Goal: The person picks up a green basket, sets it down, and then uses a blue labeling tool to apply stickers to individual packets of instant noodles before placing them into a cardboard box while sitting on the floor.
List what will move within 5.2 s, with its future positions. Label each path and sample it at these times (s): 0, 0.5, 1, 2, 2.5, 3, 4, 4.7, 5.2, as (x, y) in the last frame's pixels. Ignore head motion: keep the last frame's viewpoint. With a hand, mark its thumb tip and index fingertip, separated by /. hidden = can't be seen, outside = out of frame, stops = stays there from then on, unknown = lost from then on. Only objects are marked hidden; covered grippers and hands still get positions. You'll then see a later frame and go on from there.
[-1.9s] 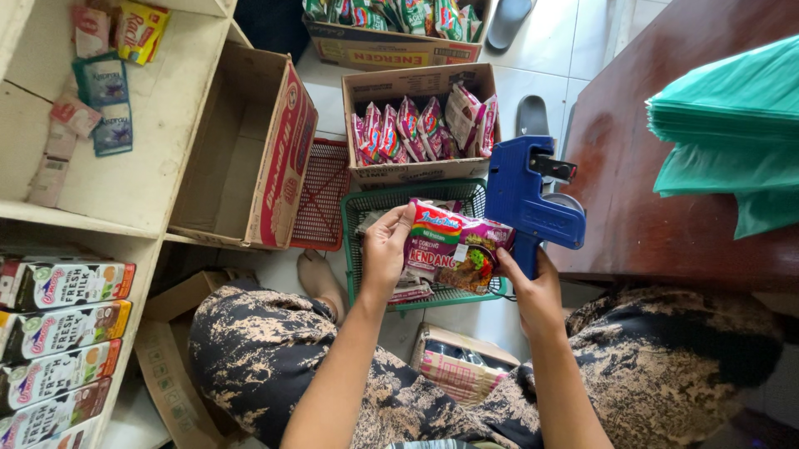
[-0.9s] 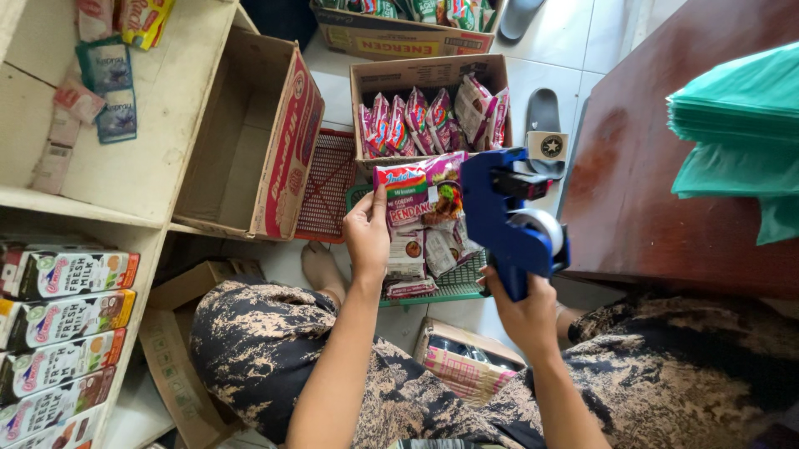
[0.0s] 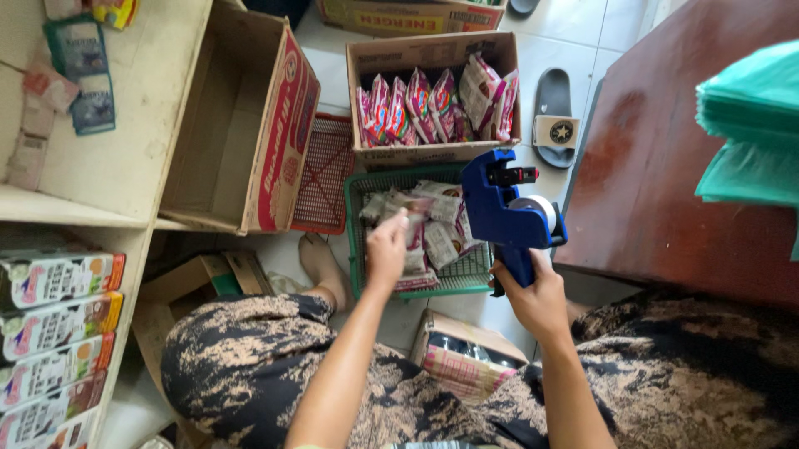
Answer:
blue price labeling gun: (507, 215) (529, 198) (528, 196) (541, 185) (541, 191) (569, 189) (574, 190) (615, 190) (586, 187)
purple instant noodle packet: (406, 218) (423, 212) hidden hidden hidden hidden hidden hidden hidden
purple instant noodle packet: (478, 90) (478, 90) (479, 86) (444, 238) (448, 244) (461, 239) (462, 228) (498, 230) (481, 239)
left hand: (403, 216)/(403, 206) (433, 175)/(428, 157) (497, 114)/(498, 93) (389, 191)/(398, 197) (424, 219)/(417, 194) (414, 201)/(432, 205) (517, 285)/(515, 237) (521, 302)/(515, 218) (435, 221)/(435, 210)
right hand: (496, 262)/(505, 251) (509, 242)/(514, 238) (509, 239)/(513, 233) (516, 234)/(512, 236) (498, 253)/(509, 247) (519, 252)/(532, 240) (518, 252)/(528, 237) (555, 245)/(565, 229) (533, 247)/(544, 231)

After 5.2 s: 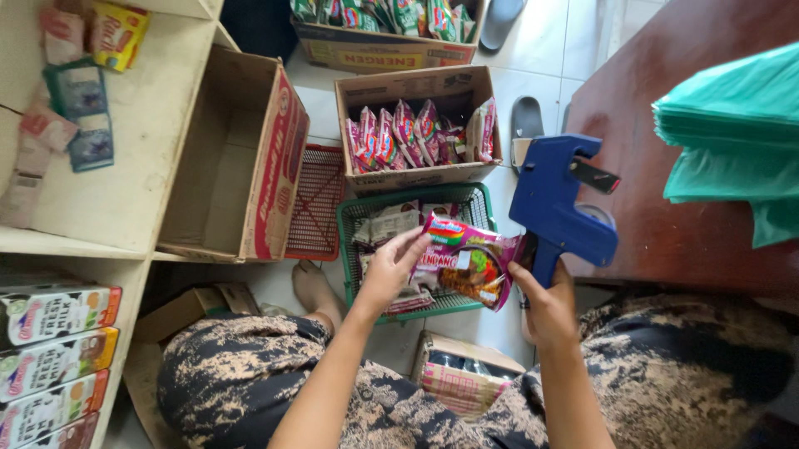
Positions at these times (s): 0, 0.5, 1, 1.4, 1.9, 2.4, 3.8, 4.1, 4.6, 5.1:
blue price labeling gun: (559, 206) (540, 214) (450, 254) (475, 243) (504, 225) (529, 212) (536, 204) (522, 209) (537, 208) (550, 202)
purple instant noodle packet: (467, 259) (433, 243) (395, 209) (382, 218) (434, 260) stops
purple instant noodle packet: (481, 131) (481, 131) (481, 131) (481, 131) (481, 131) (481, 131) (443, 252) (452, 277) (447, 258) (456, 273)
left hand: (422, 243)/(422, 233) (399, 233)/(407, 234) (370, 219)/(377, 218) (353, 227)/(362, 228) (409, 244)/(410, 235) (455, 188)/(446, 168) (405, 235)/(421, 227) (423, 242)/(441, 238) (412, 230)/(418, 227) (421, 238)/(427, 245)
right hand: (516, 265)/(525, 249) (506, 267)/(512, 260) (448, 302)/(454, 302) (468, 294)/(469, 286) (495, 269)/(500, 263) (510, 247)/(506, 249) (512, 254)/(508, 252) (502, 267)/(503, 256) (498, 266)/(506, 251) (509, 261)/(517, 247)

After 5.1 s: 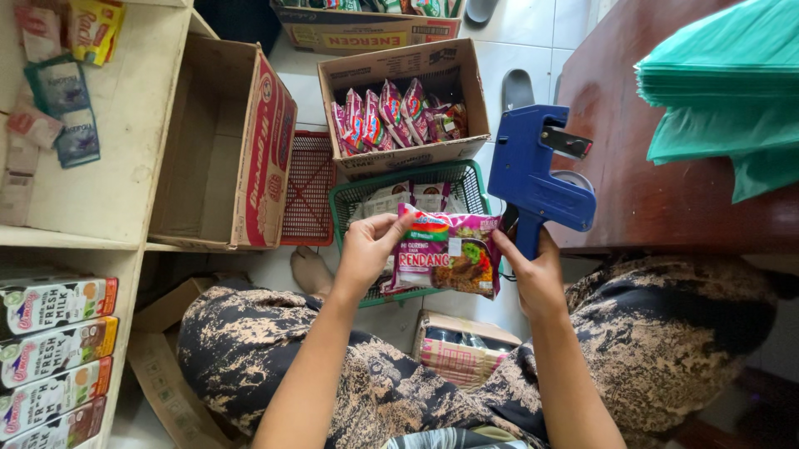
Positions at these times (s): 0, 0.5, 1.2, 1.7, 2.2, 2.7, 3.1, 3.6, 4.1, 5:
blue price labeling gun: (536, 175) (550, 175) (481, 213) (436, 235) (486, 202) (500, 192) (491, 178) (463, 88) (445, 83) (496, 88)
purple instant noodle packet: (447, 252) (451, 242) (389, 193) (375, 192) (398, 231) stops
left hand: (410, 219)/(417, 226) (406, 214)/(416, 211) (351, 189)/(364, 195) (341, 185)/(354, 193) (398, 225)/(396, 213) (416, 211)/(412, 198) (381, 153)/(378, 138) (393, 119)/(388, 115) (379, 118)/(378, 115) (348, 126)/(359, 121)
right hand: (499, 236)/(506, 223) (507, 233)/(513, 223) (473, 267)/(483, 253) (444, 287)/(456, 296) (478, 253)/(486, 243) (483, 237)/(486, 235) (474, 223)/(479, 222) (449, 132)/(462, 123) (433, 123)/(447, 124) (479, 138)/(476, 130)

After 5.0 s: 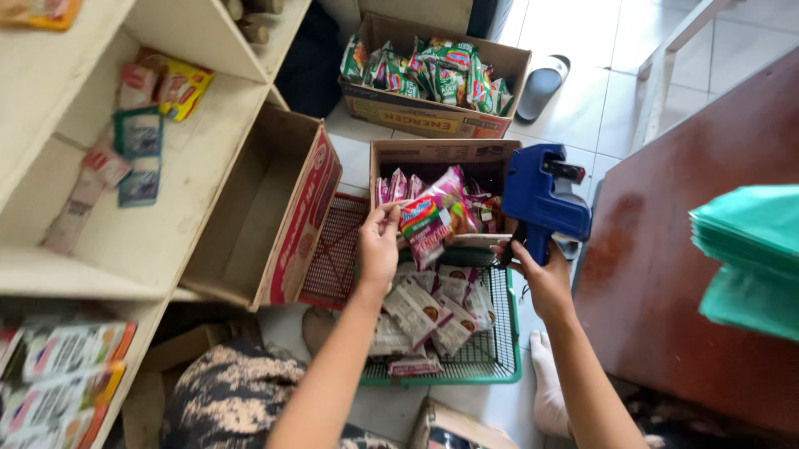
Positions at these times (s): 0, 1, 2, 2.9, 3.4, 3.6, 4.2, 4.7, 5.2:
blue price labeling gun: (543, 200) (552, 294) (486, 334) (507, 322) (527, 295) (527, 282) (520, 265) (533, 270) (536, 284)
purple instant noodle packet: (436, 217) (452, 344) (419, 283) (418, 298) (415, 316) (415, 316) (415, 316) (415, 316) hidden
purple instant noodle packet: (417, 201) (417, 201) (417, 201) (417, 201) (417, 201) (417, 201) (427, 212) (391, 228) (469, 336)
left hand: (396, 208)/(407, 205) (408, 314)/(417, 303) (386, 282)/(392, 286) (412, 301)/(414, 295) (402, 279)/(406, 265) (391, 231)/(388, 216) (428, 230)/(417, 228) (359, 231)/(356, 217) (446, 306)/(453, 291)
right hand: (519, 242)/(516, 233) (507, 354)/(522, 340) (476, 394)/(480, 381) (500, 373)/(507, 358) (505, 340)/(511, 334) (507, 326)/(511, 320) (501, 309)/(507, 304) (509, 314)/(518, 304) (532, 337)/(520, 321)

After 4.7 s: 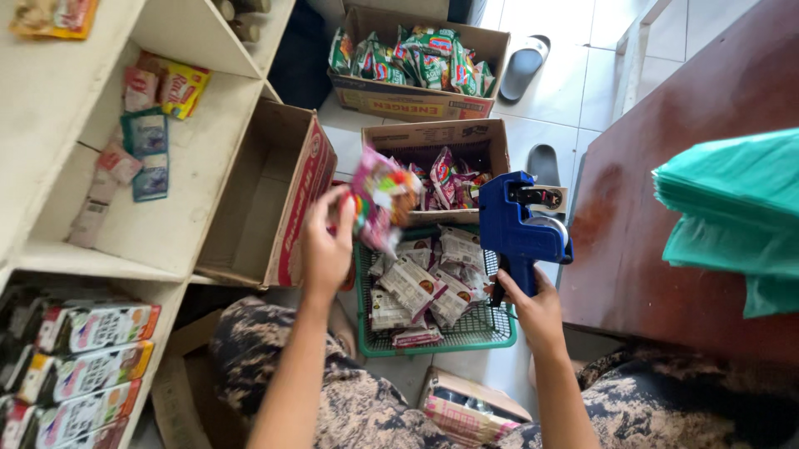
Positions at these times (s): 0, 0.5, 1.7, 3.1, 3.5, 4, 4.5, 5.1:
blue price labeling gun: (521, 228) (523, 241) (559, 264) (567, 267) (576, 269) (526, 280) (497, 287) (503, 249)
purple instant noodle packet: (381, 201) (465, 299) (485, 314) (475, 314) (443, 250) (434, 243) (406, 236) (418, 277)
left hand: (350, 206)/(345, 194) (440, 268)/(445, 254) (452, 275)/(460, 285) (432, 270)/(443, 284) (390, 233)/(401, 250) (392, 231)/(399, 249) (360, 227)/(375, 239) (405, 260)/(406, 253)
right hand: (501, 272)/(509, 263) (523, 290)/(512, 278) (539, 307)/(527, 308) (534, 318)/(533, 304) (541, 319)/(536, 311) (506, 338)/(514, 326) (494, 344)/(500, 332) (490, 294)/(498, 285)

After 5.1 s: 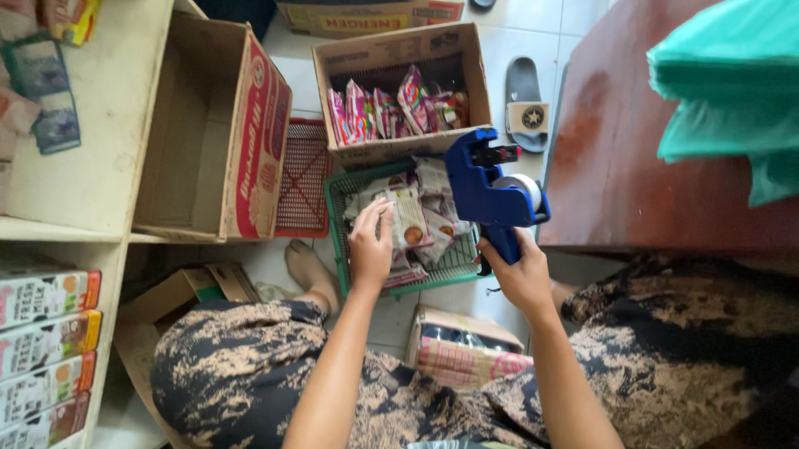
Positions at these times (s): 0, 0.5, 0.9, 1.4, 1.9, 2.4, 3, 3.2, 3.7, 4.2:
blue price labeling gun: (492, 191) (509, 158) (516, 151) (520, 150) (508, 174) (527, 172) (467, 224) (437, 235) (486, 207) (505, 188)
purple instant noodle packet: (412, 100) (412, 100) (408, 117) (404, 183) (420, 249) (428, 243) (379, 199) (367, 198) (360, 211) (376, 248)
left hand: (388, 211)/(388, 204) (400, 134)/(386, 111) (410, 116)/(396, 126) (367, 181)/(367, 165) (382, 226)/(385, 216) (372, 206)/(381, 209) (338, 187)/(353, 200) (327, 187)/(347, 198) (343, 212)/(355, 220) (375, 205)/(370, 187)
right hand: (480, 240)/(488, 231) (490, 202)/(494, 199) (498, 195)/(498, 193) (492, 202)/(500, 197) (477, 245)/(487, 231) (489, 239)/(502, 230) (459, 279)/(463, 267) (443, 290)/(452, 294) (482, 258)/(490, 242) (489, 238)/(495, 234)

